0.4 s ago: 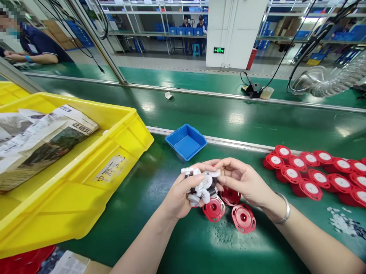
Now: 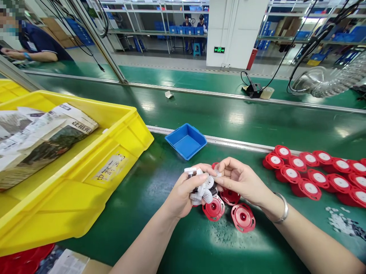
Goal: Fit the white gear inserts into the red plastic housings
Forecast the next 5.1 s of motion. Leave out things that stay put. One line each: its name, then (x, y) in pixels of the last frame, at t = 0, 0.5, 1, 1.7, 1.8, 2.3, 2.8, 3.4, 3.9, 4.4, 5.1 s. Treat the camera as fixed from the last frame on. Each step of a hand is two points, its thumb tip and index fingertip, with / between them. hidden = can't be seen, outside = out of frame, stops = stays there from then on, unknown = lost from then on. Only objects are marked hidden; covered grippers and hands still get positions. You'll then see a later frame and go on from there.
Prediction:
handful of white gear inserts: (200, 187) (192, 180) (192, 178) (195, 179) (195, 180) (200, 185) (211, 212) (209, 204) (204, 191) (202, 181) (209, 189)
white gear insert: (218, 171) (222, 168) (227, 171) (235, 191) (235, 191) (231, 193) stops
white gear insert: hidden hidden hidden hidden hidden hidden (216, 189) (239, 178) (249, 193) (250, 220) (245, 222)
left hand: (209, 174)/(212, 177) (197, 164)/(202, 168) (193, 162)/(198, 164) (201, 164)/(204, 168) (203, 165)/(207, 170) (209, 170)/(213, 175) (210, 171)/(235, 219) (211, 167)/(225, 196) (207, 162)/(215, 180) (204, 160)/(207, 166) (218, 176)/(218, 175)
right hand: (217, 181)/(221, 175) (224, 162)/(218, 160) (227, 166)/(227, 167) (234, 196)/(229, 189) (235, 196)/(229, 190) (235, 194)/(231, 179) (219, 196)/(211, 179) (244, 177)/(233, 169) (251, 190)/(245, 184) (250, 224)/(240, 217) (223, 207)/(222, 186)

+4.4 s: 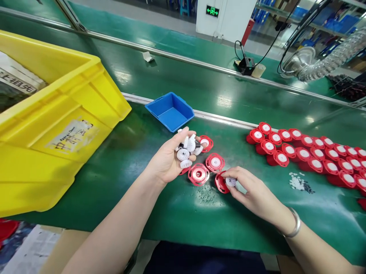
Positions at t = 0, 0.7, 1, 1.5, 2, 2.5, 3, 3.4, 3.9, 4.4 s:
handful of white gear inserts: (188, 148) (195, 155) (196, 154) (194, 155) (189, 156) (186, 150) (180, 146) stops
white gear insert: hidden hidden hidden (203, 159) (215, 150) (217, 153) (205, 172) (199, 174) (200, 173) (197, 174)
left hand: (190, 127)/(193, 134) (204, 140)/(204, 142) (209, 148)/(205, 144) (208, 148)/(205, 146) (202, 140)/(201, 142) (195, 134)/(194, 137) (189, 131)/(188, 132) (184, 129)/(185, 130) (185, 129)/(186, 131) (188, 132)/(188, 134)
right hand: (231, 185)/(222, 180) (208, 170)/(208, 150) (197, 168)/(203, 139) (200, 166)/(201, 147) (219, 154)/(218, 145) (216, 146)/(216, 154) (205, 176)/(199, 173) (200, 179)/(191, 175) (201, 177)/(193, 172) (200, 176)/(194, 163)

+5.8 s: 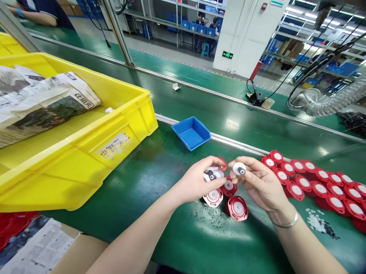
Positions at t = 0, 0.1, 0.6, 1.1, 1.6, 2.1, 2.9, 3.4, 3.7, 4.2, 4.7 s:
handful of white gear inserts: (213, 174) (211, 170) (191, 159) (185, 158) (185, 156) (184, 157) (184, 157) (185, 158) (186, 157) (180, 152) (196, 124)
white gear insert: (213, 196) (213, 196) (213, 196) (213, 195) (214, 194) (214, 194) (274, 191) stops
white gear insert: (240, 169) (240, 166) (221, 173) (198, 180) (192, 182) (199, 181) stops
red plastic housing: (221, 162) (221, 162) (221, 162) (221, 162) (221, 162) (219, 163) (245, 159) (261, 157) stops
red plastic housing: (229, 186) (229, 186) (229, 186) hidden hidden hidden (243, 170) hidden hidden hidden hidden
red plastic housing: (213, 197) (213, 197) (213, 197) (213, 197) (213, 197) (211, 195) (251, 204) (248, 209) (278, 192) (273, 193) (273, 193)
left hand: (227, 180)/(225, 169) (226, 173)/(222, 165) (195, 142)/(192, 146) (185, 138)/(184, 143) (185, 138)/(185, 143) (187, 142)/(190, 143) (192, 146)/(195, 144) (189, 145)/(193, 144) (189, 143)/(191, 145) (185, 138)/(185, 141) (207, 128)/(203, 126)
right hand: (243, 172)/(238, 161) (244, 168)/(237, 159) (221, 177)/(221, 170) (198, 184)/(190, 181) (191, 190)/(186, 181) (200, 198)/(200, 170) (241, 162)/(240, 158) (237, 204)/(231, 183) (242, 187)/(241, 169) (221, 171)/(214, 158) (228, 171)/(224, 159)

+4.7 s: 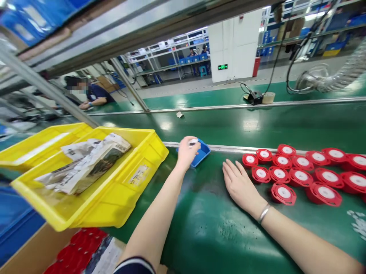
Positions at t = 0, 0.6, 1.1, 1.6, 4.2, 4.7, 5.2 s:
handful of white gear inserts: (193, 142) (189, 152) (186, 161) stops
bunch of red plastic housings: hidden hidden hidden outside hidden hidden (149, 232)
left hand: (201, 144)/(198, 143) (195, 167)/(198, 165) (117, 256)/(121, 256) (73, 262)/(65, 266) unknown
right hand: (230, 179)/(225, 168) (222, 195)/(215, 189) unknown

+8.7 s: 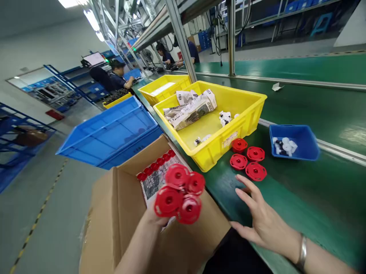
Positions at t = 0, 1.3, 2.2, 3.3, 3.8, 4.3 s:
bunch of red plastic housings: hidden (267, 174) (284, 172) stops
bunch of red plastic housings: hidden hidden (136, 175) (155, 169) (160, 164) (160, 164)
right hand: (235, 218)/(233, 193) (281, 200)/(267, 177) (227, 218)/(218, 207) unknown

